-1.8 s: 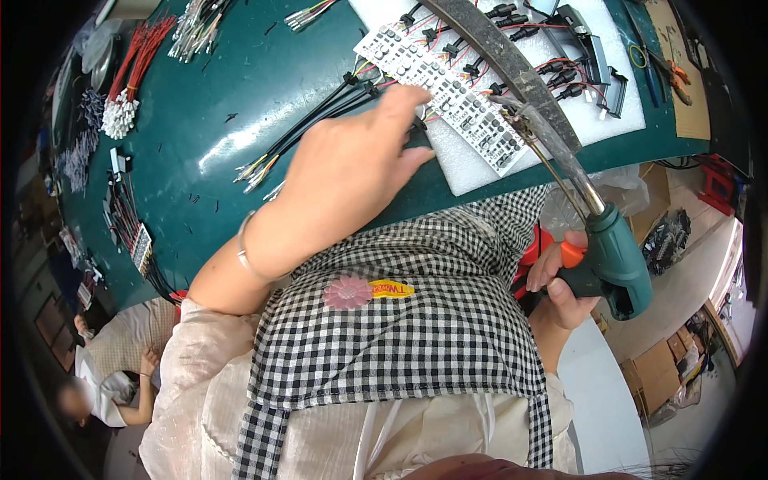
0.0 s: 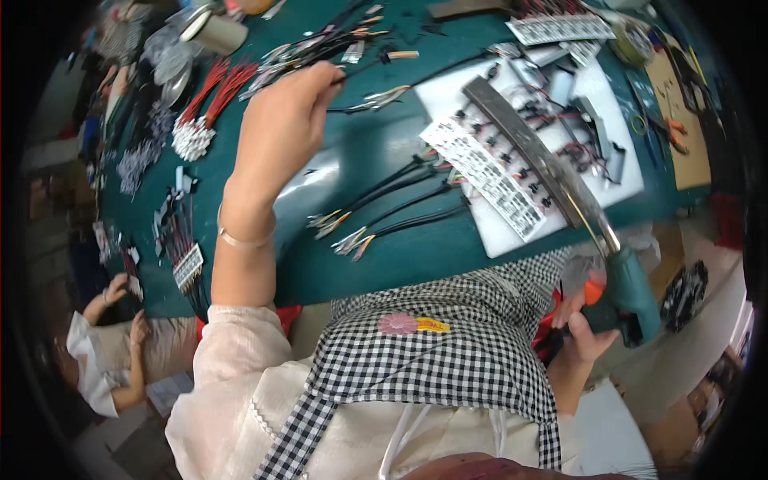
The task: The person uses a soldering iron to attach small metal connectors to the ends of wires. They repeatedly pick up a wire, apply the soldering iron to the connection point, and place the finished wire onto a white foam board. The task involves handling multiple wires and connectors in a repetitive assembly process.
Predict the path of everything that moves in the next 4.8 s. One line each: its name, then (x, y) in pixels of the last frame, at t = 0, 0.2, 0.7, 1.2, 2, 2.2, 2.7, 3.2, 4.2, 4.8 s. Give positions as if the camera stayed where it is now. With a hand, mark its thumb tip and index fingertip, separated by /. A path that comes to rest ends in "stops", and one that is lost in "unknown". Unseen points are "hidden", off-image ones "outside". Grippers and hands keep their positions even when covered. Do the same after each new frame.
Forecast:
green soldering gun: (624, 282) (631, 234) (616, 219) (622, 216) (620, 216) (621, 218) (618, 220) (613, 234) (596, 212) (616, 296)
black multi-wire cable: (348, 74) (477, 213) (518, 255) (518, 258) (527, 265) (528, 264) (522, 251) (520, 250) (483, 257) (454, 208)
left hand: (332, 89)/(335, 82) (458, 218)/(462, 219) (522, 267)/(526, 262) (529, 264)/(529, 260) (535, 264)/(539, 265) (532, 263)/(537, 265) (524, 243)/(528, 248) (523, 240)/(523, 247) (514, 254)/(511, 254) (477, 197)/(465, 206)
right hand: (573, 314)/(597, 266) (563, 270)/(598, 223) (543, 257)/(581, 215) (551, 254)/(589, 213) (555, 260)/(582, 215) (555, 258)/(584, 214) (544, 256)/(583, 216) (539, 269)/(575, 224) (527, 266)/(560, 221) (572, 339)/(584, 288)

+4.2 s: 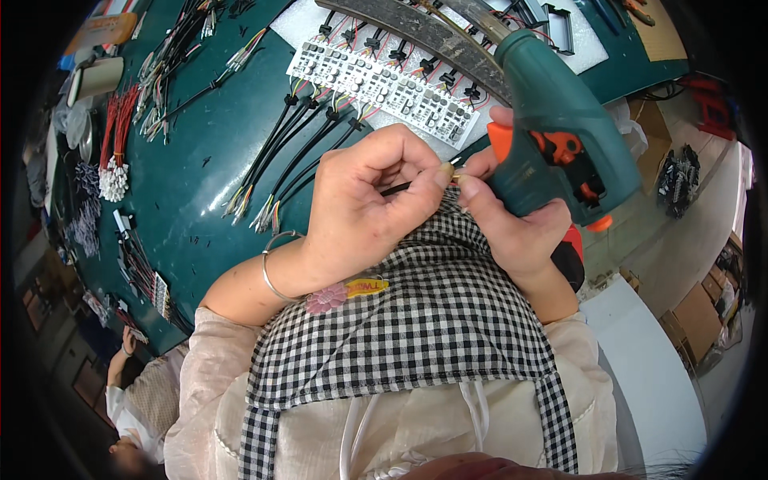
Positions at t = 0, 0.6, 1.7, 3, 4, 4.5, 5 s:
green soldering gun: (546, 94) (602, 205) (562, 209) (578, 215) (611, 210) (598, 216) (585, 222)
black multi-wire cable: (398, 188) (358, 138) (365, 135) (368, 136) stops
left hand: (438, 174)/(434, 175) (381, 116)/(371, 132) (380, 118)/(373, 130) (383, 118)/(375, 132) (382, 119)/(376, 129) (393, 123)/(384, 133) (388, 122)/(380, 129)
right hand: (466, 184)/(495, 115) (550, 272)/(557, 197) (512, 242)/(525, 223) (521, 260)/(540, 221) (550, 256)/(567, 201) (538, 265)/(553, 208) (527, 263)/(543, 222)

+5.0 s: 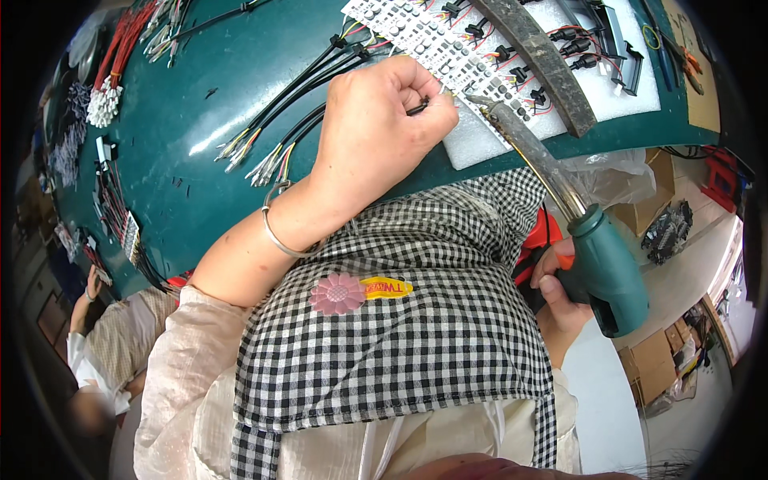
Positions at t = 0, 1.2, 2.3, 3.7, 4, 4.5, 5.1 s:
green soldering gun: (602, 254) (633, 286) (598, 254) (634, 251) (641, 245) (646, 238) (643, 209)
black multi-wire cable: (416, 109) (423, 110) (438, 111) (442, 110) (389, 135) (345, 142) (345, 142)
black multi-wire cable: (216, 19) (216, 19) (216, 19) (216, 19) (216, 19) (229, 15) (315, 112)
left hand: (438, 97)/(426, 102) (444, 99)/(429, 102) (447, 106)/(441, 99) (442, 107)/(442, 101) (372, 170)/(375, 130) (244, 17)/(230, 2) (386, 24)/(415, 48)
right hand: (538, 279)/(563, 243) (563, 289)/(599, 241) (536, 281)/(558, 242) (571, 283)/(595, 220) (581, 281)/(606, 222) (582, 276)/(609, 215) (563, 236)/(599, 174)

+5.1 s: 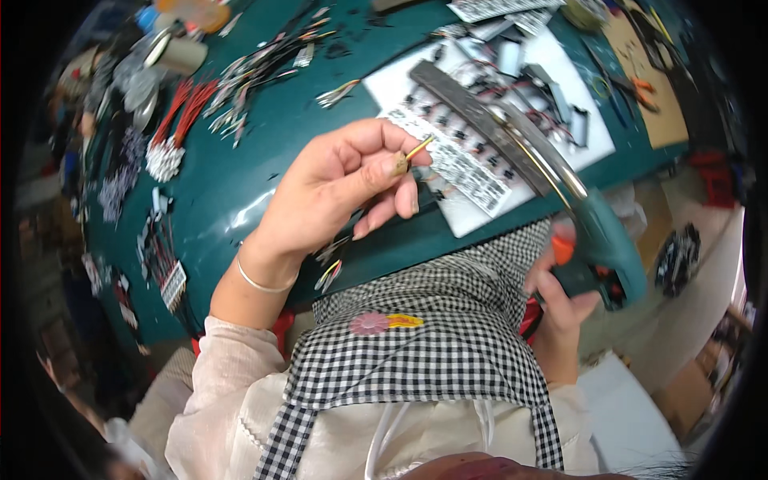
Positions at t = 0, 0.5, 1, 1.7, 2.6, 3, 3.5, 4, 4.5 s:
green soldering gun: (600, 234) (592, 173) (593, 177) (590, 196) (593, 185) (592, 180) (593, 184) (596, 188) (589, 192)
black multi-wire cable: (374, 198) (475, 253) (473, 253) (465, 245) (494, 243) (494, 245) (496, 246) (490, 235) (485, 232)
left hand: (404, 151)/(420, 160) (500, 218)/(503, 243) (497, 214)/(502, 233) (492, 205)/(499, 217) (506, 231)/(508, 236) (502, 229)/(507, 247) (501, 230)/(501, 243) (491, 218)/(493, 229) (488, 218)/(495, 223)
right hand: (539, 272)/(561, 220) (518, 230)/(548, 177) (516, 236)/(552, 184) (508, 244)/(544, 197) (525, 227)/(555, 185) (528, 230)/(552, 183) (517, 238)/(557, 187) (516, 232)/(552, 185) (508, 241)/(542, 191)

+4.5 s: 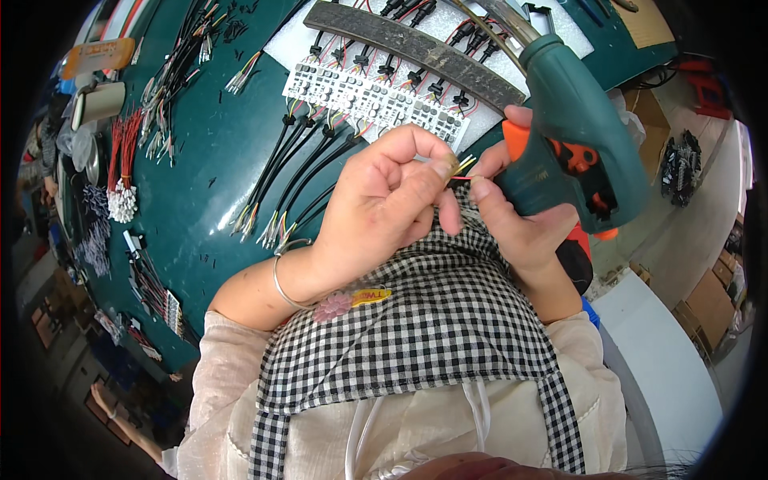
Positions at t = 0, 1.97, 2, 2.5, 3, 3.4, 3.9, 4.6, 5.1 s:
green soldering gun: (570, 102) (562, 101) (560, 102) (563, 119) (608, 207) (583, 214) (574, 222) (607, 212) (591, 222)
black multi-wire cable: (437, 182) (413, 201) (411, 201) (386, 175) (373, 160) (377, 158) (379, 156) (376, 154) (382, 158)
left hand: (440, 161)/(452, 166) (448, 188)/(444, 189) (446, 188)/(441, 190) (410, 150)/(407, 163) (393, 140)/(387, 154) (396, 139)/(387, 151) (391, 139)/(385, 148) (397, 139)/(389, 146) (399, 142)/(388, 151)
right hand: (477, 183)/(506, 111) (473, 174)/(506, 114) (471, 174)/(505, 115) (486, 183)/(513, 125) (557, 268)/(565, 202) (535, 267)/(546, 223) (520, 263)/(535, 230) (552, 265)/(566, 206) (539, 272)/(552, 225)

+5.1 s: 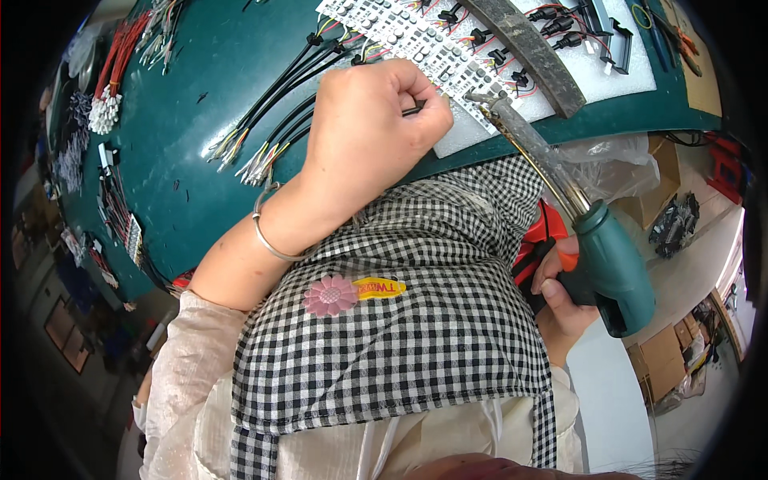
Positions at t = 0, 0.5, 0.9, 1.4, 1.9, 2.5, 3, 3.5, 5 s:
green soldering gun: (607, 250) (596, 244) (590, 244) (630, 255) (622, 258) (582, 260) (607, 263) (624, 264) (587, 253)
black multi-wire cable: (410, 112) (417, 113) (418, 113) (416, 113) (414, 117) (423, 115) (424, 114) (426, 112) (442, 114)
left hand: (436, 100)/(420, 106) (436, 98)/(422, 106) (437, 98)/(424, 107) (435, 103)/(421, 105) (436, 105)/(422, 110) (436, 105)/(426, 109) (438, 105)/(425, 107) (440, 119)/(429, 99) (450, 110)/(436, 107)
right hand: (541, 283)/(567, 239) (534, 270)/(554, 244) (528, 266)/(547, 246) (563, 288)/(588, 229) (555, 289)/(580, 240) (533, 267)/(545, 254) (539, 277)/(561, 251) (554, 289)/(586, 240) (528, 274)/(550, 253)

